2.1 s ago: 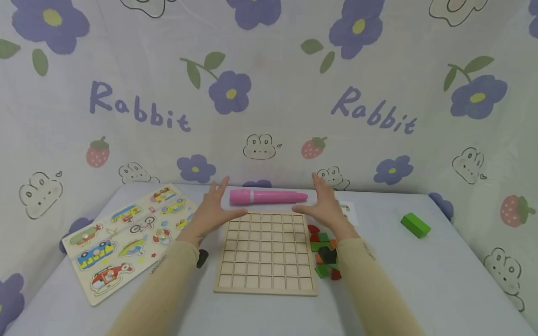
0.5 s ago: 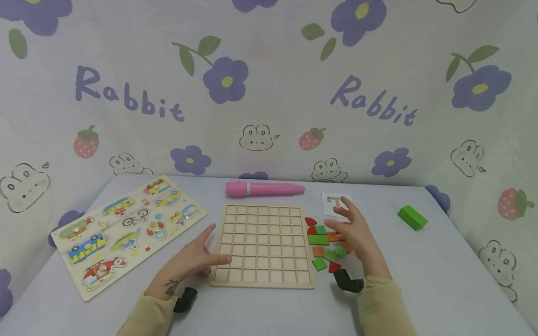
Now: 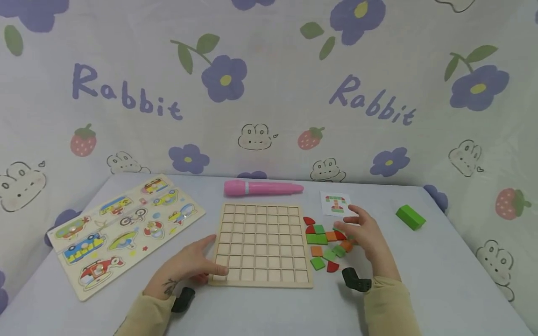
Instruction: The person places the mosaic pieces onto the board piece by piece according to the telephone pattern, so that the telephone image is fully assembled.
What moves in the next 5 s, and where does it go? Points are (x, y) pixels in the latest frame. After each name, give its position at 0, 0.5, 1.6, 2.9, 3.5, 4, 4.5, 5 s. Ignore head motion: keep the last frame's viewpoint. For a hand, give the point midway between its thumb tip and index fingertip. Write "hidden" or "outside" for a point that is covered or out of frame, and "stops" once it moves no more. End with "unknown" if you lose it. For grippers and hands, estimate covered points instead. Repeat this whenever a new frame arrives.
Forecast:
green square tile: hidden (353, 241) (354, 241) (327, 213) (300, 222) (286, 228) stops
right hand: (340, 208) (348, 222) (355, 237) (331, 207) (305, 215) (291, 218) (289, 222) (292, 223)

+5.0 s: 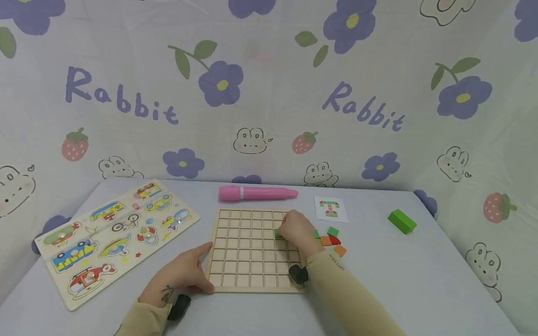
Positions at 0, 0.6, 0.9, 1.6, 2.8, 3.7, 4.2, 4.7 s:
red quarter-circle tile: (335, 240) (335, 240) (334, 240) (334, 240) (279, 222) stops
right hand: (288, 226) (327, 221) (335, 235) (332, 231) (285, 217) (293, 206) (330, 216) (332, 226)

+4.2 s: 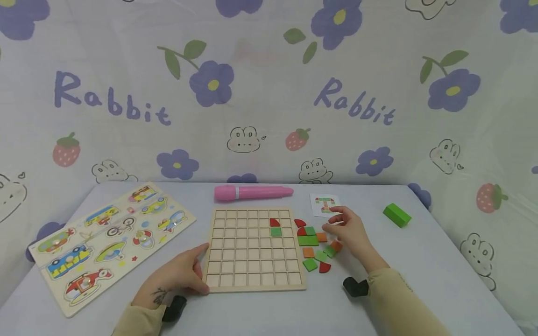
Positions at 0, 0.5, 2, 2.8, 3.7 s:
green square tile: (329, 227) (330, 227) (280, 209) (265, 222) (264, 222)
right hand: (325, 212) (328, 221) (285, 206) (271, 217) (304, 202)

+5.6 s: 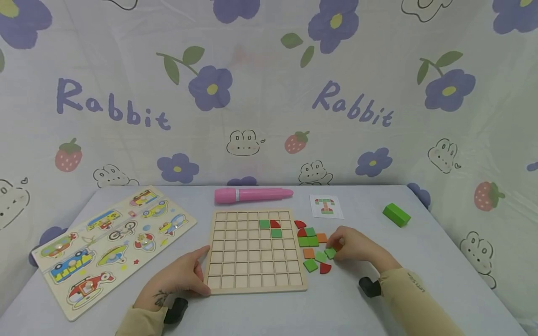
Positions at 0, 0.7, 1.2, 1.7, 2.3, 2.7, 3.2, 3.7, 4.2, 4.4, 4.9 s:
light green square tile: (330, 253) (303, 216) (273, 209) (256, 209) (252, 223) stops
right hand: (329, 243) (304, 214) (277, 206) (262, 207) (259, 218) (259, 217) (273, 201) (308, 216) (319, 239) (319, 244) (319, 250)

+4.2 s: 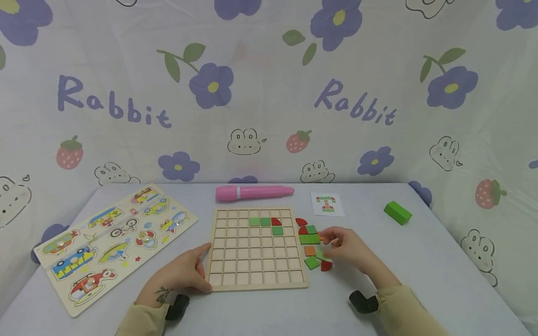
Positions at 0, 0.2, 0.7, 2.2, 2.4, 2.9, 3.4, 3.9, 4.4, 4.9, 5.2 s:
light green square tile: (321, 254) (321, 254) (320, 253) (270, 206) (257, 207) (245, 218) (243, 220) stops
right hand: (320, 237) (320, 242) (320, 248) (273, 205) (261, 206) (250, 214) (249, 216) (248, 209) (282, 194) (316, 232) (326, 252)

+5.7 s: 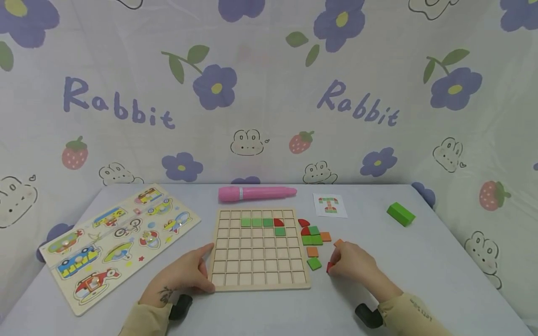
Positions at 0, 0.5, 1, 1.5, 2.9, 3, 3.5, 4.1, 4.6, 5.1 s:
red quarter-circle tile: (330, 268) (330, 269) (311, 235) (264, 207) (235, 217) (234, 220) stops
right hand: (330, 260) (331, 260) (313, 229) (268, 201) (242, 212) (242, 214) (241, 219) (240, 219) (252, 203) (309, 207)

